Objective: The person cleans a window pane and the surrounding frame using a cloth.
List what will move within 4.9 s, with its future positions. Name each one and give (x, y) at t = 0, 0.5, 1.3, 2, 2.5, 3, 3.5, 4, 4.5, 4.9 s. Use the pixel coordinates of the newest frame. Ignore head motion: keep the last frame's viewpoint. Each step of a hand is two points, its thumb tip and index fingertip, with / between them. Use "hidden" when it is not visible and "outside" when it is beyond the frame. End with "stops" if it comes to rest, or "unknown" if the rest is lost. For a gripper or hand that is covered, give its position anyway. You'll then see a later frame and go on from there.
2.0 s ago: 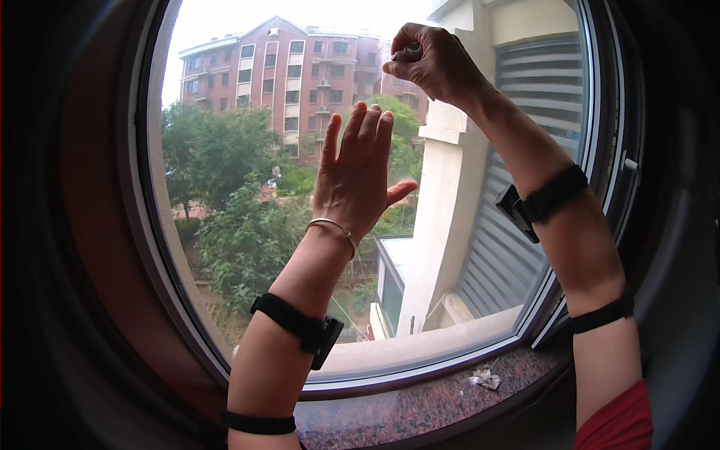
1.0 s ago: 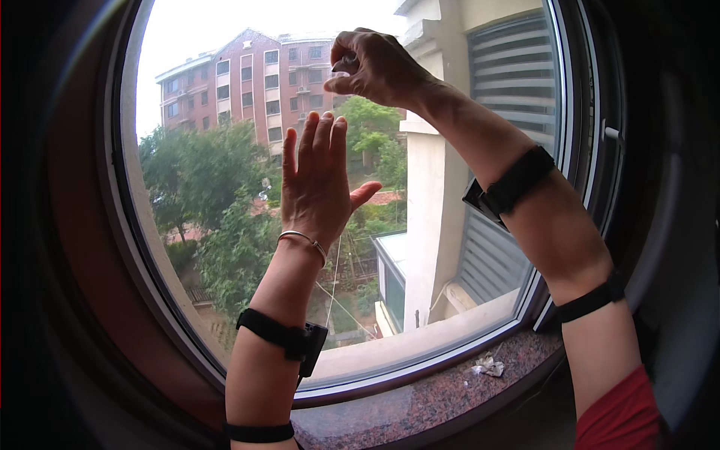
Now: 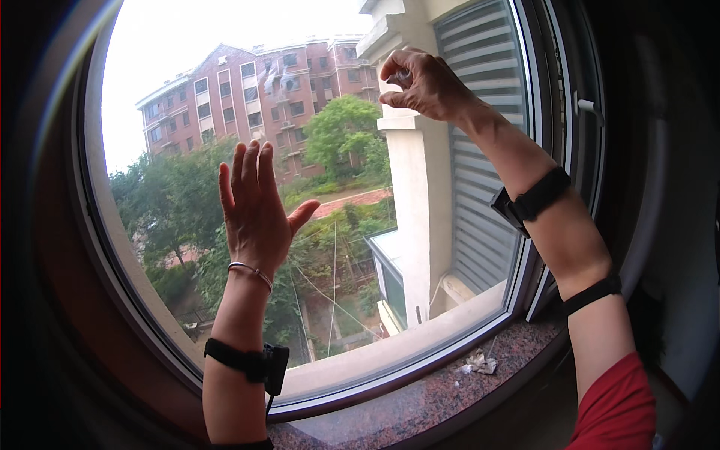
small crumpled stained wipe: (401, 78) (391, 69) (392, 80) (390, 78) (391, 80) (448, 73) (451, 102) (452, 102) (458, 122) (445, 116)
right hand: (379, 89)/(388, 72) (375, 86)/(382, 70) (377, 101)/(382, 74) (375, 94)/(380, 72) (375, 96)/(379, 76) (425, 88)/(429, 74) (436, 113)/(442, 99) (436, 112)/(443, 101) (440, 125)/(444, 120) (440, 114)/(442, 110)

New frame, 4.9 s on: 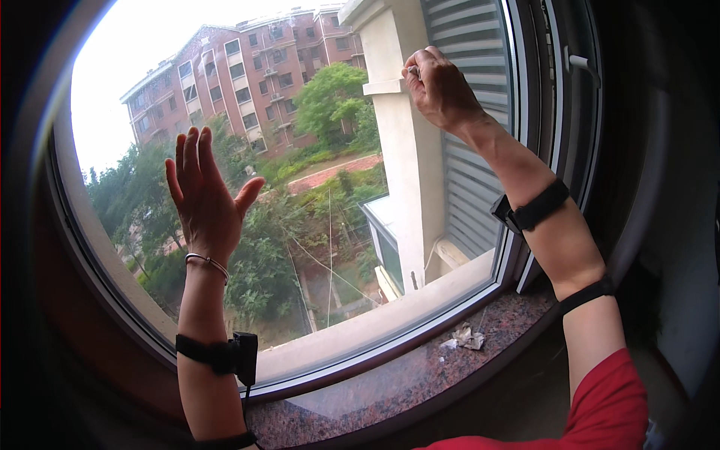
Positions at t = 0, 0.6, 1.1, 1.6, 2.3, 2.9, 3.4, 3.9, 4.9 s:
small crumpled stained wipe: (413, 74) (445, 87) (471, 315) (494, 317) (499, 318) (483, 332) (477, 323) (473, 327) (412, 359)
right hand: (405, 72)/(410, 68) (428, 87)/(431, 94) (466, 316)/(470, 312) (491, 318)/(491, 315) (491, 317)/(490, 317) (491, 331)/(486, 312) (490, 322)/(486, 308) (482, 318)/(479, 318) (578, 254)/(586, 245)

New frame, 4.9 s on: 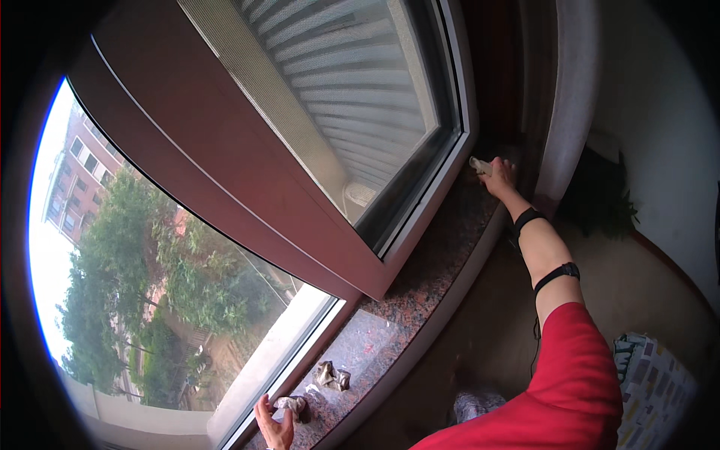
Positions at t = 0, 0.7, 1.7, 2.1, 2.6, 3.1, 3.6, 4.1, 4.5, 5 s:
beige cleaning cloth: (481, 166) (354, 384) outside outside hidden hidden hidden hidden hidden hidden
left hand: (289, 414)/(267, 396) (380, 380)/(358, 339) (250, 438)/(233, 432) outside (245, 441)/(235, 441) (265, 422)/(261, 420) (248, 431)/(245, 430) (259, 433)/(258, 431) (271, 431)/(272, 429) (278, 432)/(281, 428)
right hand: (483, 176)/(492, 160) (369, 319)/(355, 315) (266, 443)/(269, 434) (241, 418)/(234, 422) unknown

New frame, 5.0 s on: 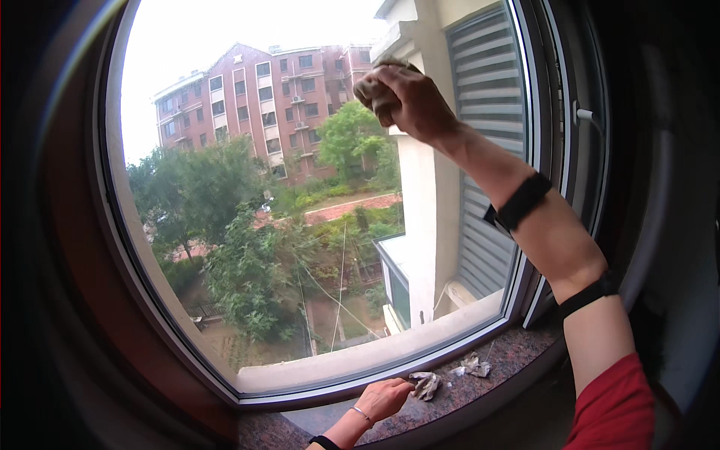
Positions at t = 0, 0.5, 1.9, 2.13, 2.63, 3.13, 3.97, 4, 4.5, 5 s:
beige cleaning cloth: (379, 90) (376, 112) (269, 141) (279, 115) (373, 230) (378, 242) (285, 145) (287, 161) (394, 251) (425, 303)
left hand: (406, 393)/(412, 390) (398, 391)/(403, 389) (376, 418)/(380, 416) (372, 425)/(377, 422) (375, 430)/(380, 427) (384, 430)/(386, 428) (361, 422)/(360, 420) (360, 424)/(359, 421) (336, 296)/(331, 281) (403, 301)/(398, 294)
right hand: (374, 115)/(368, 93) (372, 132)/(368, 108) (262, 147)/(257, 130) (271, 119)/(265, 101) (366, 236)/(354, 227) (366, 244)/(358, 235) (281, 162)/(268, 146) (286, 181)/(272, 167) (396, 239)/(386, 218) (423, 298)/(409, 278)

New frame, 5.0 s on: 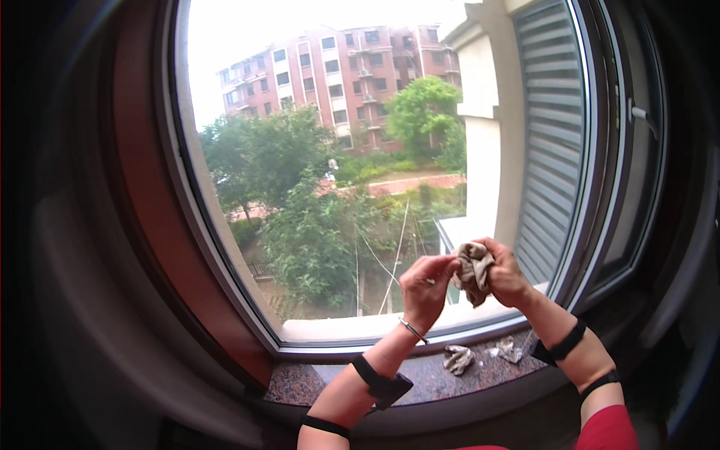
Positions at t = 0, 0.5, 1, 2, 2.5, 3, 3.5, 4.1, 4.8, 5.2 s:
beige cleaning cloth: (474, 271) (477, 109) (409, 31) (418, 67) (439, 79) (426, 90) (414, 73) (506, 274) (549, 346) (548, 345)
left hand: (454, 265)/(450, 259) (425, 354)/(426, 351) (407, 366)/(406, 369) (405, 370)/(405, 368) (408, 370)/(407, 370) (407, 371)/(404, 373) (409, 369)/(406, 369) (399, 104)/(392, 76) (408, 72)/(398, 63) (399, 66)/(396, 61)
right hand: (473, 267)/(463, 246) (483, 107)/(476, 86) (409, 35)/(400, 20) (421, 59)/(408, 43) (440, 73)/(424, 58) (418, 83)/(418, 76) (422, 82)/(410, 66) (511, 267)/(506, 255) (554, 341)/(555, 336) (553, 339)/(556, 334)

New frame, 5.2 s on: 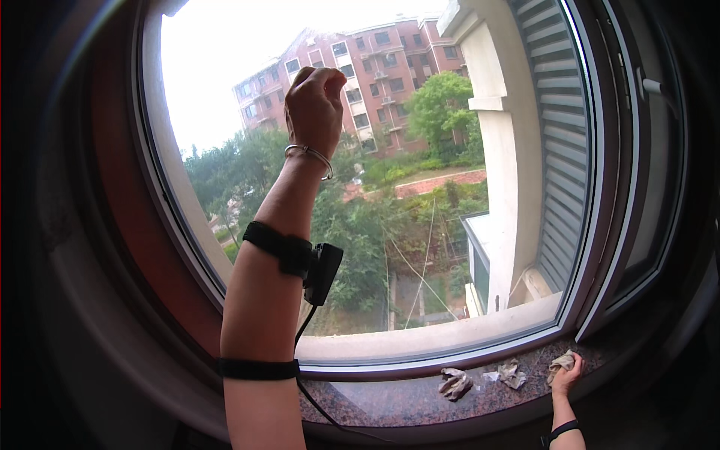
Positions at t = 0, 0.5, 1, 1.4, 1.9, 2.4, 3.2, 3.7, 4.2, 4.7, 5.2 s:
left hand: (342, 80)/(338, 75) (343, 80)/(336, 74) (347, 84)/(337, 83) (359, 151)/(352, 147) (432, 368)/(433, 368) (436, 381)/(437, 377) (341, 87)/(333, 64) (345, 77)/(340, 67) (346, 79)/(340, 69) (344, 79)/(339, 70) (342, 72)/(333, 67)

